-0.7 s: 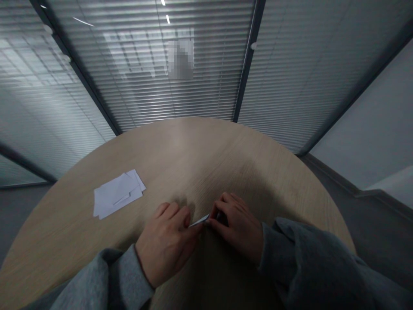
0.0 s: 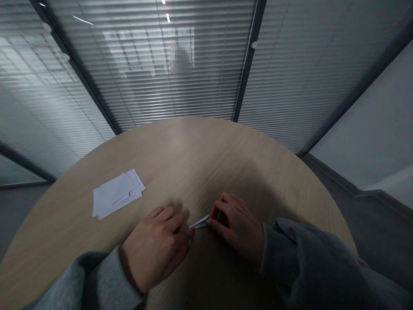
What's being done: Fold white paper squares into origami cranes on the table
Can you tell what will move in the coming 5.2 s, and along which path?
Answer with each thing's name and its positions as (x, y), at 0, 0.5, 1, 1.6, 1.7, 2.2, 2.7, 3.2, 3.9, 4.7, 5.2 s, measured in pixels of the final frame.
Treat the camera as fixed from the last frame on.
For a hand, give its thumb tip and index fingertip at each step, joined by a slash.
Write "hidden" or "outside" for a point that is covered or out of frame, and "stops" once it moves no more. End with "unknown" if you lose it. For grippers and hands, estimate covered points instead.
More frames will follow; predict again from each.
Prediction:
folded white origami paper: (201, 223) (200, 223) (203, 222) (204, 221) (204, 221) (207, 220) (208, 219) (205, 221) (190, 196) (187, 209) (191, 210)
left hand: (190, 236)/(190, 240) (190, 243)/(197, 237) (191, 241)/(199, 238) (190, 243)/(198, 239) (189, 242)/(198, 238) (188, 240)/(197, 227) (189, 240)/(197, 226) (190, 231)/(197, 226) (191, 202)/(192, 204) (189, 204)/(186, 212) (196, 209)/(188, 213)
right hand: (210, 221)/(212, 221) (210, 220)/(212, 221) (215, 219)/(215, 220) (211, 224)/(205, 223) (209, 225)/(206, 224) (208, 224)/(207, 225) (217, 231)/(218, 234) (210, 225)/(206, 218) (200, 200)/(198, 205) (192, 209)/(194, 214) (189, 217)/(197, 217)

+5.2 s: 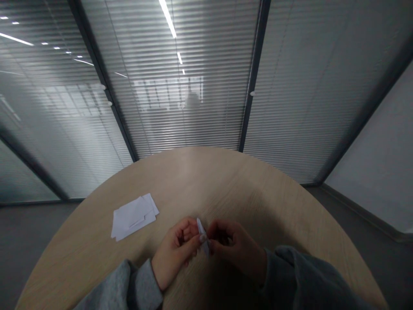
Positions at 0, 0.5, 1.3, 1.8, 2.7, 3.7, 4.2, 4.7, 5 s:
left hand: (209, 234)/(201, 239) (205, 237)/(203, 239) (201, 236)/(203, 236) (203, 236)/(203, 238) (206, 239)/(199, 244) (201, 243)/(201, 246) (207, 239)/(201, 248) (202, 241)/(201, 250) (202, 241)/(203, 249)
right hand: (202, 243)/(208, 244) (208, 238)/(215, 241) (208, 238)/(213, 242) (209, 238)/(211, 236) (207, 241)/(213, 238) (210, 244)/(210, 245) (209, 240)/(211, 239) (207, 242)/(210, 243) (208, 240)/(211, 246)

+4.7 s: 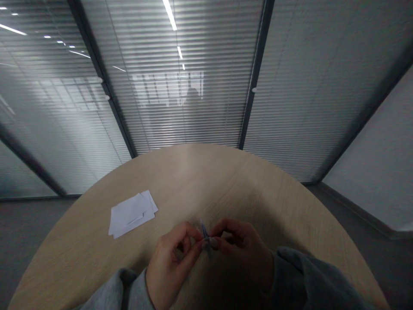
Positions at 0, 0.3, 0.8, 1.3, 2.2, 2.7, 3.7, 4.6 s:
folded white origami paper: (207, 240) (207, 240) (207, 238) (205, 238) (203, 236) (201, 232) (202, 226) (203, 229)
left hand: (202, 240)/(201, 248) (201, 240)/(202, 247) (201, 239)/(203, 247) (201, 242)/(199, 252) (204, 237)/(201, 248) (207, 235)/(207, 248) (199, 225)/(205, 233) (199, 233)/(206, 232)
right hand: (207, 241)/(210, 242) (209, 239)/(211, 245) (211, 241)/(212, 242) (211, 242)/(211, 243) (214, 240)/(209, 241) (211, 239)/(207, 245) (215, 229)/(218, 231) (213, 233)/(210, 231)

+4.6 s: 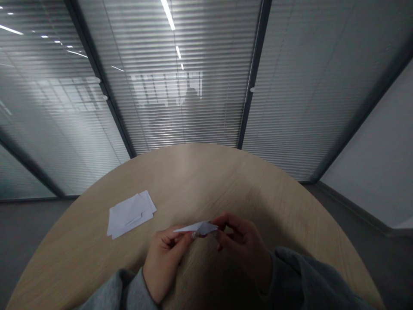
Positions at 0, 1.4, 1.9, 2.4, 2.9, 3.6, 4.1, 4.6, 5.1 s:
left hand: (197, 232)/(204, 232) (197, 234)/(203, 240) (196, 237)/(201, 245) (194, 233)/(199, 244) (198, 236)/(203, 242) (199, 240)/(200, 252) (199, 236)/(202, 242) (198, 236)/(204, 238) (197, 237)/(200, 237)

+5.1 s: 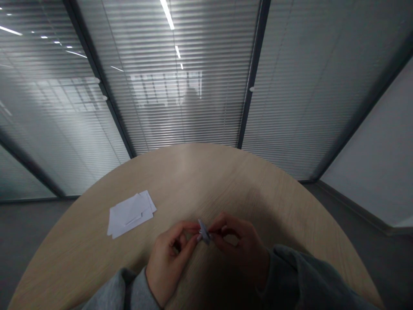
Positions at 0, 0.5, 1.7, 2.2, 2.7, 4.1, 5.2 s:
folded white origami paper: (204, 232) (205, 234) (205, 238) (208, 245) (210, 249) (206, 243) (208, 239)
left hand: (197, 235)/(199, 235) (200, 238)/(202, 241) (201, 237)/(198, 243) (206, 245)/(201, 254) (205, 247)/(202, 252) (200, 242)/(199, 257) (199, 243)/(203, 247)
right hand: (212, 235)/(208, 237) (210, 237)/(211, 241) (206, 241)/(213, 237) (209, 243)/(212, 240) (210, 244)/(215, 250) (210, 245)/(215, 250) (211, 240)/(217, 246)

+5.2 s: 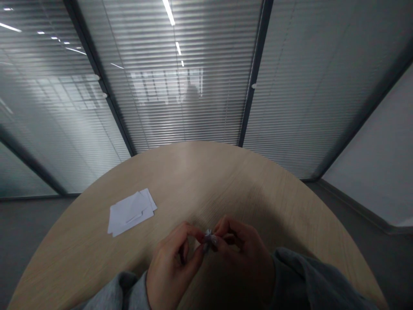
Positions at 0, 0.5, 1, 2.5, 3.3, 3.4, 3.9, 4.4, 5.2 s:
folded white origami paper: (209, 239) (209, 238) (210, 240) (207, 236) (207, 239) (206, 239) (206, 234) (205, 230) (206, 225)
left hand: (199, 243)/(204, 246) (198, 245)/(204, 248) (200, 247)/(208, 248) (198, 239)/(209, 237) (196, 239)/(200, 248) (195, 236)/(199, 245) (200, 235)/(199, 240) (199, 229)/(199, 240) (202, 224)/(204, 233)
right hand: (212, 240)/(218, 245) (210, 239)/(216, 242) (214, 242)/(212, 240) (211, 242)/(210, 234) (211, 239)/(214, 243) (210, 238)/(212, 240) (211, 230)/(215, 236) (206, 231)/(211, 236) (207, 221)/(211, 225)

